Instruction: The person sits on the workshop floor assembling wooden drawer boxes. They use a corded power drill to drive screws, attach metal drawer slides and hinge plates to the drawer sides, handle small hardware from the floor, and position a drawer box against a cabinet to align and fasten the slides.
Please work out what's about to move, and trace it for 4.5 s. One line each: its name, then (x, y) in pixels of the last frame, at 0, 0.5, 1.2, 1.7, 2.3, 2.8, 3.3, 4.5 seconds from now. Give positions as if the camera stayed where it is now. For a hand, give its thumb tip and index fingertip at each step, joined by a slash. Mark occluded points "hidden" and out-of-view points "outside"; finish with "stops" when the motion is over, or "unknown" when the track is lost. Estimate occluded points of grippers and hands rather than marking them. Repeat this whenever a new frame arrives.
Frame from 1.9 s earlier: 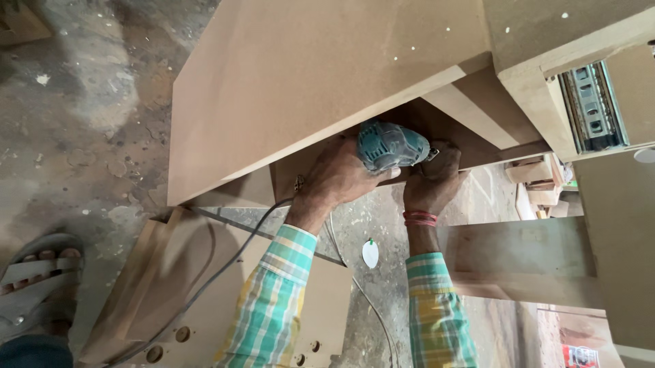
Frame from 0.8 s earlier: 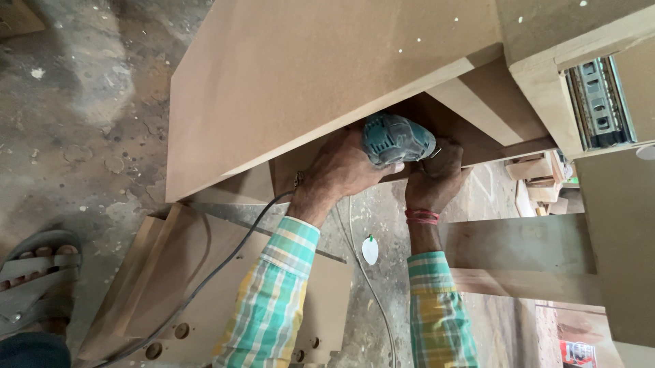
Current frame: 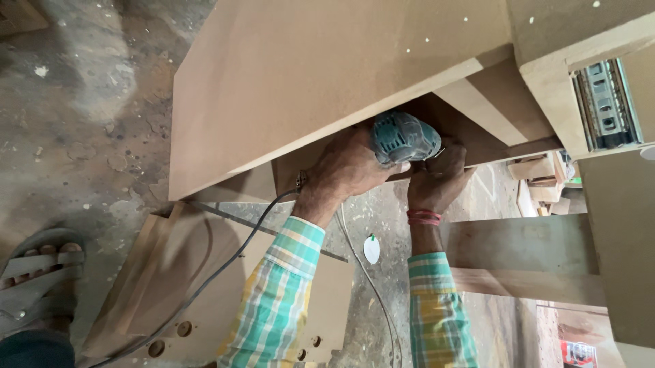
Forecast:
teal corded power drill: (404, 139) (432, 117) (445, 124) (455, 114) (447, 115) (449, 119) (436, 125) (440, 123)
metal hinge mounting plate: (439, 152) (439, 152) (439, 152) (439, 152) (439, 152) (439, 152) (439, 152) (482, 145)
left hand: (407, 171)/(392, 130) (439, 151)/(426, 117) (454, 157)/(425, 113) (463, 150)/(444, 95) (453, 150)/(430, 115) (455, 154)/(436, 121) (447, 157)/(430, 121) (448, 153)/(433, 117)
right hand: (460, 151)/(461, 144) (446, 156)/(478, 156) (443, 156)/(496, 144) (518, 127)/(516, 130) (473, 140)/(507, 134) (480, 142)/(500, 133) (477, 149)/(487, 145) (475, 167)/(489, 142)

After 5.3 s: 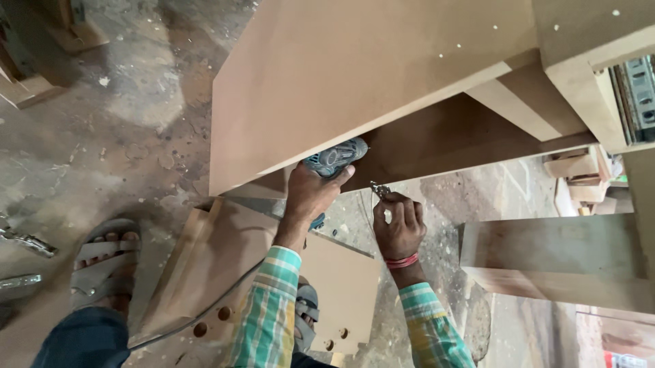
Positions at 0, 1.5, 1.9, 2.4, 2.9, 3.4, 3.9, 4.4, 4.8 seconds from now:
teal corded power drill: (334, 158) (285, 255) (295, 250) (305, 251) (286, 235) (267, 253) (260, 241) (293, 181) (291, 183)
metal hinge mounting plate: (381, 191) (148, 255) (91, 287) stops
left hand: (352, 171)/(339, 156) (295, 260)/(284, 268) (303, 251)/(294, 257) (330, 255)/(323, 262) (308, 246)/(302, 249) (286, 266)/(283, 266) (279, 256)/(272, 260) (310, 196)/(305, 194) (308, 198)/(303, 195)
right hand: (386, 201)/(386, 205) (131, 254)/(141, 240) (168, 265)/(174, 240) (323, 305)/(329, 277) (355, 262)/(367, 256) (334, 210)/(343, 203) (332, 204)/(335, 203) (328, 201)/(332, 190) (328, 193)/(331, 189)

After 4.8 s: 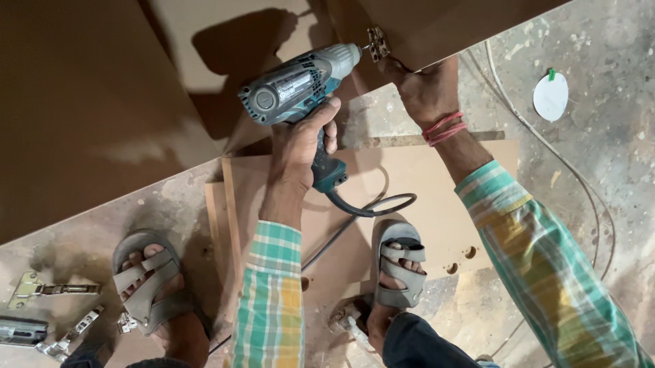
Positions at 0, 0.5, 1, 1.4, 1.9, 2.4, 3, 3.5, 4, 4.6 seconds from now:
left hand: (339, 102)/(331, 97) (339, 104)/(331, 100) (338, 102)/(331, 102) (336, 102)/(331, 103) (328, 107)/(322, 108) (335, 103)/(329, 104) (337, 105)/(331, 105) (340, 110)/(334, 113) stops
right hand: (383, 64)/(386, 53) (386, 68)/(386, 61) (385, 69)/(386, 59) (389, 68)/(387, 60) (388, 70)/(388, 64) (390, 69)/(387, 67) (397, 71)/(394, 73) stops

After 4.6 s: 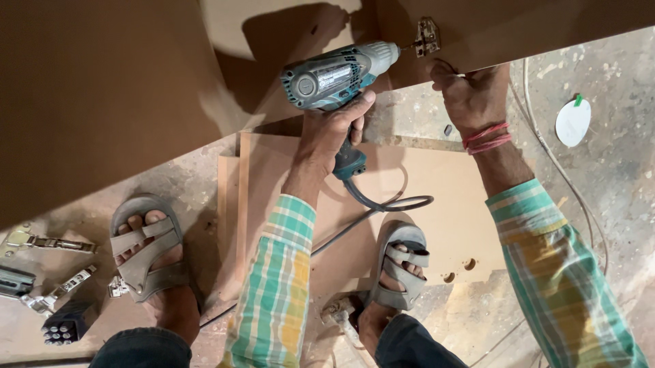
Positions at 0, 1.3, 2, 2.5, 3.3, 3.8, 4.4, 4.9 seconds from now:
teal corded power drill: (337, 78) (336, 89) (339, 84) (339, 86) (331, 84) (308, 120) (288, 201) (284, 205)
metal hinge mounting plate: (427, 37) (427, 37) (427, 37) (427, 37) (427, 37) (427, 37) (387, 80) (358, 111)
left hand: (372, 96)/(366, 98) (368, 111)/(362, 112) (375, 105)/(369, 107) (374, 105)/(370, 108) (369, 101)/(363, 104) (344, 134)/(337, 142) (317, 216)/(311, 212) (293, 248)/(260, 250)
right hand: (439, 67)/(436, 65) (436, 68)/(439, 60) (438, 71)/(435, 69) (440, 71)/(437, 67) (438, 68)/(438, 61) (409, 117)/(410, 98) (349, 103)/(356, 55) (358, 123)/(350, 112)

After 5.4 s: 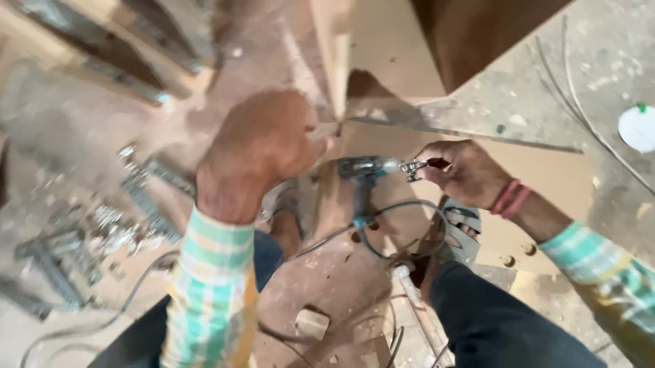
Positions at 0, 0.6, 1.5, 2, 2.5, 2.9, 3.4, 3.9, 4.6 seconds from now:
metal hinge mounting plate: (412, 170) (286, 201) hidden hidden hidden hidden (360, 136) (379, 146) (396, 182)
metal cabinet hinge: (229, 181) (229, 181) (280, 146) (324, 116) (423, 119) (468, 90) (486, 164) (449, 164) (430, 171)
left hand: (316, 138)/(298, 131) (238, 197)/(251, 171) (246, 166)/(242, 162) (262, 152)/(267, 141) (335, 158)/(337, 132) (351, 154)/(345, 158) (364, 167)/(366, 101) (389, 178)/(399, 130) (383, 187)/(400, 154)
right hand: (423, 174)/(416, 163) (306, 195)/(295, 183) (314, 183)/(314, 174) (281, 108)/(288, 105) (444, 142)/(425, 117) (489, 178)/(428, 174) (496, 253)/(547, 152) (465, 234)/(480, 185) (441, 239)/(438, 190)

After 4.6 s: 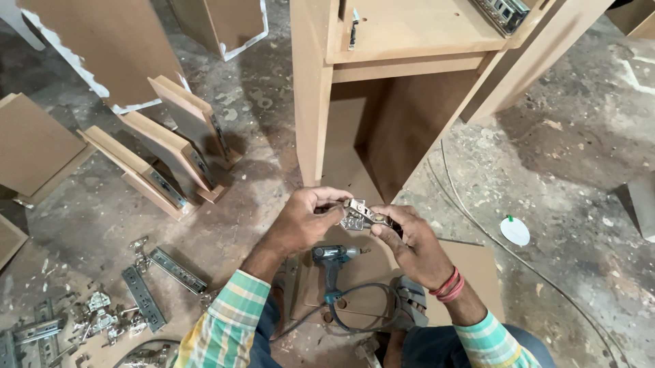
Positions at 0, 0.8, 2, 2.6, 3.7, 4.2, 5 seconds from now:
metal hinge mounting plate: hidden hidden hidden (215, 310) hidden hidden (288, 235)
metal hinge mounting plate: (353, 218) (354, 193) (360, 197) (189, 246) (153, 288) stops
metal cabinet hinge: (368, 214) (366, 206) (370, 205) (204, 233) (136, 277) stops
metal cabinet hinge: (214, 301) (214, 301) (214, 301) (214, 301) (214, 301) (209, 297) (293, 245)
left hand: (347, 211)/(353, 201) (340, 197)/(347, 177) (363, 181)/(363, 190) (169, 243)/(169, 240) (244, 292)/(242, 281) (236, 281)/(227, 275) (285, 228)/(289, 214)
right hand: (374, 233)/(370, 212) (364, 219)/(371, 201) (371, 218)/(374, 197) (370, 228)/(376, 206) (361, 265)/(357, 245) (362, 261)/(360, 244) (320, 251)/(325, 204)

